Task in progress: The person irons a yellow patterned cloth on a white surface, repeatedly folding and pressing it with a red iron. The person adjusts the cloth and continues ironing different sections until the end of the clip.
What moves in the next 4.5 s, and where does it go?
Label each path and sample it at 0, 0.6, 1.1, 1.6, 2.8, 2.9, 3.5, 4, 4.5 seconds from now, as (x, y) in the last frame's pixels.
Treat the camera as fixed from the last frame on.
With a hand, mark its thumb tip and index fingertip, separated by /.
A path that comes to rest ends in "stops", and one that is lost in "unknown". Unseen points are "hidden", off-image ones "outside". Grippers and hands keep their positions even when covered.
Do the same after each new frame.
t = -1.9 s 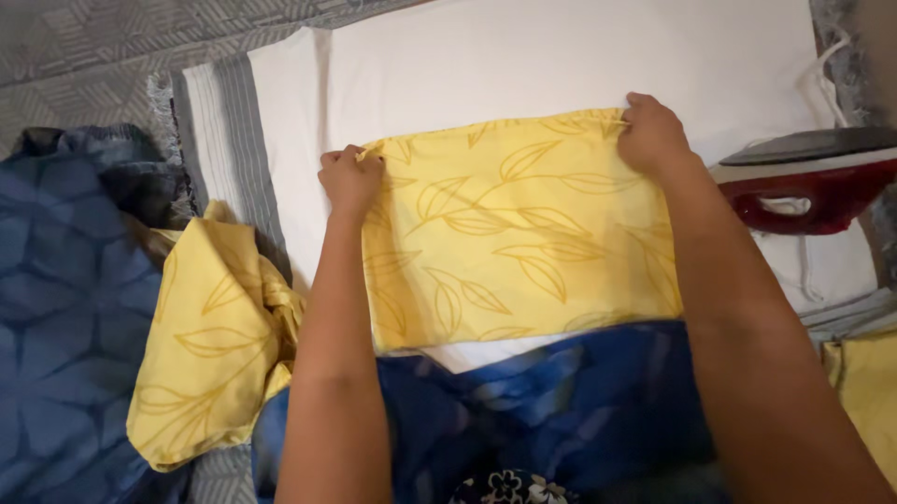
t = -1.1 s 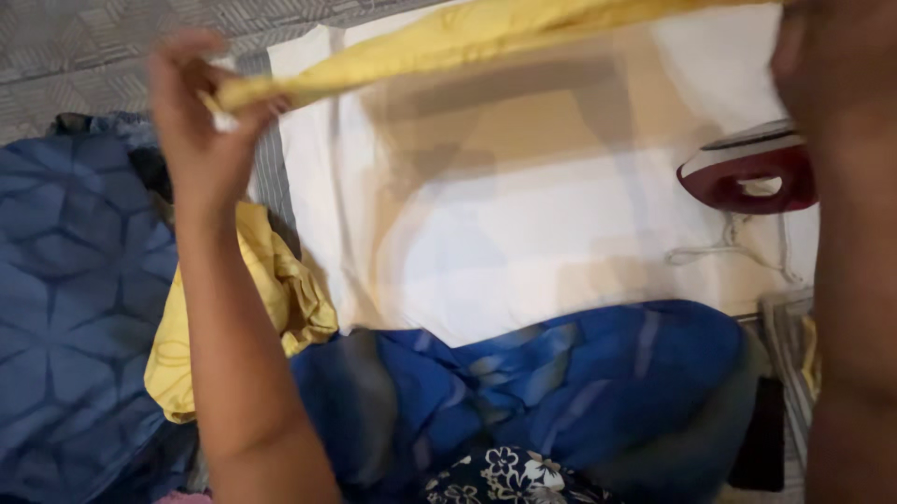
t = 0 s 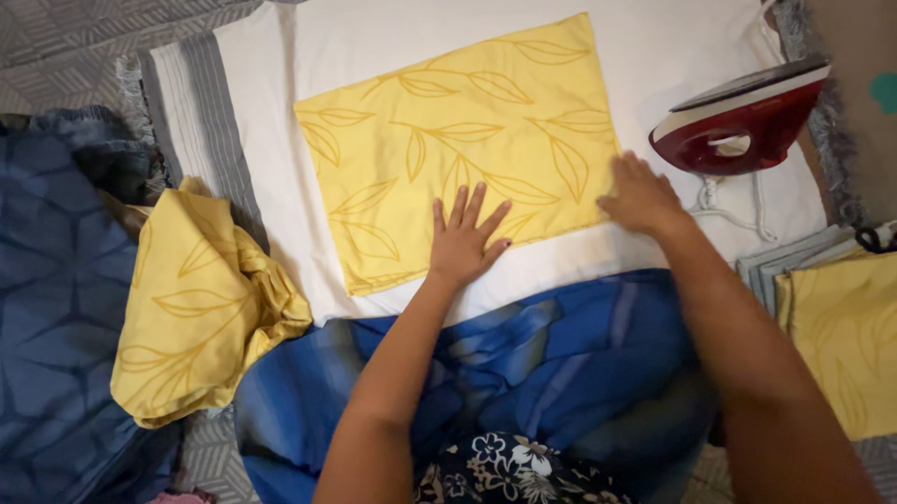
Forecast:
red clothes iron: (740, 125) (719, 89) (526, 184) (586, 151) (581, 50) (558, 84) (511, 103) (516, 193) (431, 170)
left hand: (510, 242)/(509, 203) (494, 222)/(490, 199) (502, 207)/(463, 169) (533, 228)/(494, 175) (536, 237)/(489, 180) (535, 237)/(486, 180) (515, 237)/(474, 193) (436, 214)/(400, 185) (466, 241)/(436, 219)
right hand: (597, 197)/(617, 157) (713, 121)/(741, 93) (528, 200)/(545, 160) (588, 167)/(612, 128) (586, 72)/(613, 28) (575, 108)/(594, 65) (532, 129)/(542, 87) (536, 218)/(547, 185) (469, 189)/(464, 156)

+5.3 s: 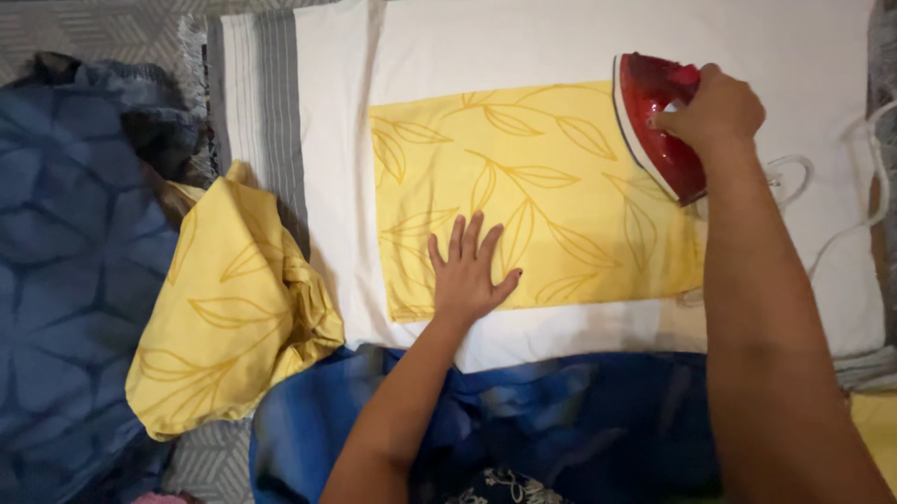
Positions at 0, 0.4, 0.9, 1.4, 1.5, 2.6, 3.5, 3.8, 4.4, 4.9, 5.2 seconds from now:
yellow leaf-patterned cloth: (540, 199) (540, 199) (540, 199) (540, 199) (540, 199) (540, 199) (540, 199) (540, 199) (540, 199) (540, 199) (520, 205)
red clothes iron: (662, 123) (521, 201) (438, 92) (566, 126) (546, 142) (414, 159) (576, 222) (478, 207) (586, 189) (808, 220) (808, 220)
left hand: (518, 271)/(496, 226) (526, 281)/(518, 262) (537, 276)/(528, 241) (532, 272)/(517, 237) (514, 254)/(496, 223) (332, 219)/(345, 194) (469, 247)/(436, 208) (448, 228)/(407, 201) (468, 240)/(442, 199) (545, 304)/(545, 259) (507, 281)/(493, 235)
right hand: (649, 126)/(687, 87) (535, 209)/(536, 172) (461, 110)/(468, 66) (574, 129)/(599, 88) (557, 142)/(575, 100) (436, 161)/(436, 128) (573, 220)/(595, 182) (490, 207)/(495, 170) (580, 187)/(608, 153) (712, 203)/(757, 170) (642, 248)/(668, 227)

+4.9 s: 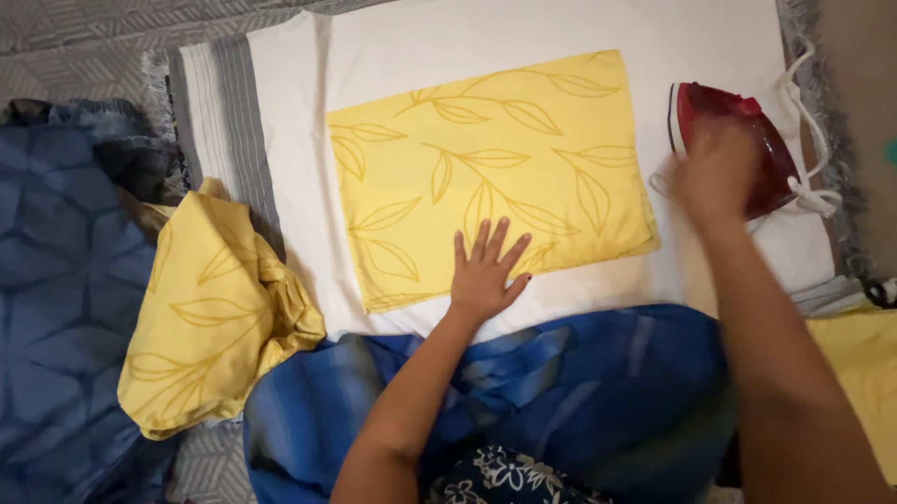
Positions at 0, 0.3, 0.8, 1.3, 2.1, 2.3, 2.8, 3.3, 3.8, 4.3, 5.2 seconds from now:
yellow leaf-patterned cloth: (491, 179) (490, 182) (432, 184) (426, 187) (522, 47) (527, 108) (508, 156) stops
red clothes iron: (736, 147) (736, 147) (736, 147) (736, 147) (736, 147) (736, 147) (726, 138) (563, 176) (533, 249) (554, 171) (531, 133)
left hand: (528, 273)/(523, 230) (489, 256)/(471, 214) (370, 189)/(386, 189) (379, 217)/(345, 191) (397, 72)/outside (442, 186)/(444, 130) (456, 250)/(454, 212) (454, 247)/(449, 219) (462, 231)/(446, 202) (477, 243)/(458, 210) (479, 246)/(462, 212)
right hand: (676, 159)/(712, 121) (618, 212)/(641, 190) (418, 244)/(416, 208) (422, 243)/(436, 202) (645, 55)/(640, 18) (616, 172)/(603, 144) (740, 129)/(788, 100) (567, 185)/(595, 145) (536, 262)/(548, 229) (556, 183)/(574, 150) (530, 137)/(553, 102)

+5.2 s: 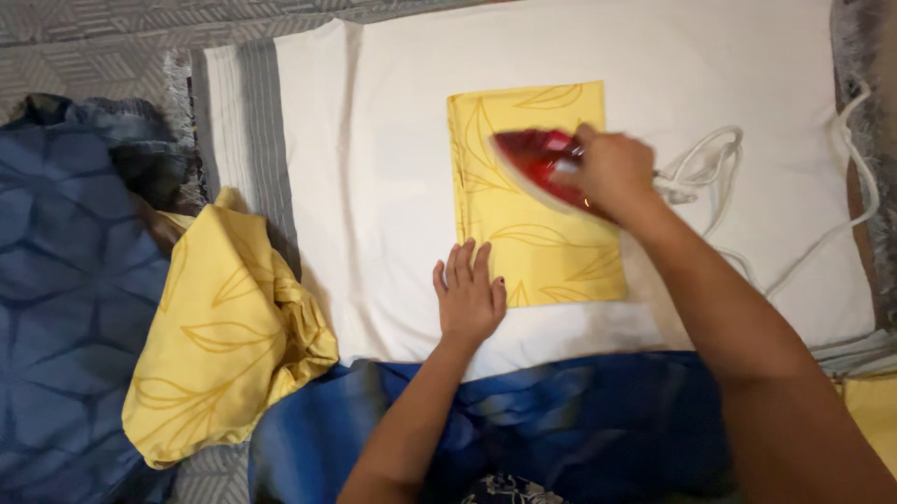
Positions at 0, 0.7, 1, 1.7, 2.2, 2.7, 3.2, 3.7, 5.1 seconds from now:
yellow leaf-patterned cloth: (535, 196) (533, 200) (530, 214) (544, 246) (537, 264) (541, 276) (541, 276) (541, 276) (555, 186)
red clothes iron: (558, 171) (678, 188) (678, 188) (678, 188) (678, 188) (652, 200) (533, 273) (587, 292) (756, 240)
left hand: (499, 281)/(483, 246) (483, 273)/(465, 230) (478, 289)/(485, 275) (485, 241)/(485, 230) (472, 260)/(450, 260) (471, 274)/(447, 263) (495, 243)/(460, 200) (475, 238)/(469, 209) (463, 209)/(486, 201)
right hand: (557, 175)/(583, 141) (583, 280)/(589, 230) (578, 291)/(563, 269) (600, 214)/(597, 210) (614, 195)/(647, 167) (651, 193)/(687, 167) (532, 279)/(553, 248) (596, 301)/(610, 267) (645, 202)/(645, 191)

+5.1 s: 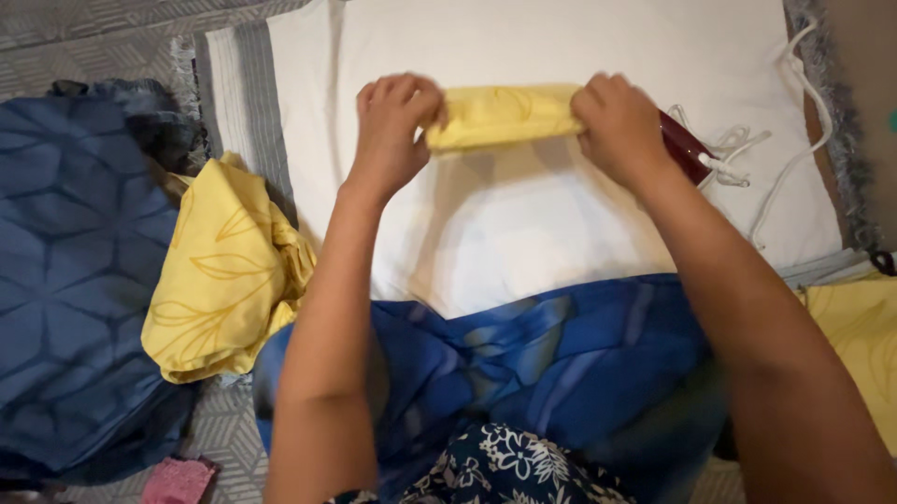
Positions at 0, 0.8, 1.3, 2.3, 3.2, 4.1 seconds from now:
yellow leaf-patterned cloth: (502, 116) (502, 182) (502, 182) (503, 177) (820, 221) outside
red clothes iron: (678, 144) (621, 145) (475, 174) (651, 126) stops
left hand: (423, 135)/(438, 123) (452, 200)/(427, 185) (429, 200)/(420, 184) (448, 202)/(441, 193) (742, 157)/(847, 173) (854, 256)/(870, 225)
right hand: (583, 128)/(580, 116) (631, 136)/(652, 109) (483, 186)/(504, 150) (583, 129)/(571, 102) (856, 338)/outside outside

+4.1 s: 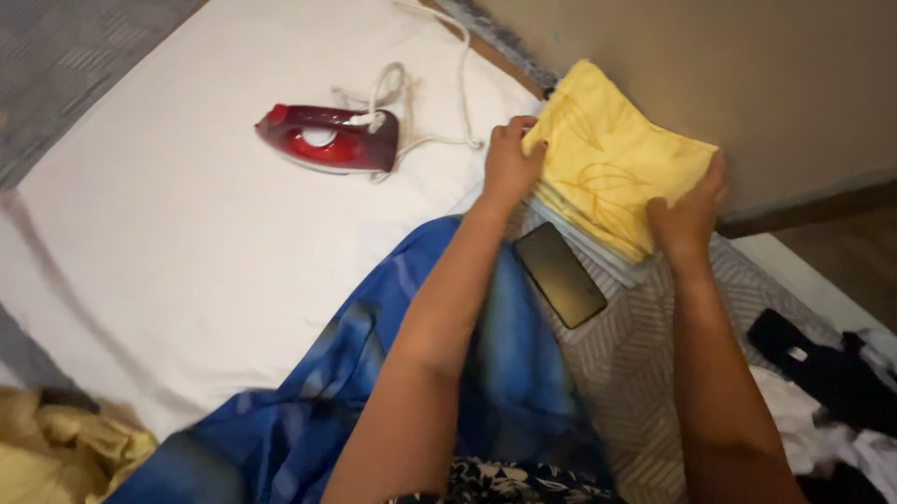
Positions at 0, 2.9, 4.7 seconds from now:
yellow leaf-patterned cloth: (617, 154) outside outside
yellow leaf-patterned cloth: (63, 448) (224, 240) (220, 224)
left hand: (542, 142)/(532, 115) (75, 337)/(129, 305) (247, 235)/(127, 263)
right hand: (661, 196)/(722, 152) (92, 144)/(92, 125) unknown

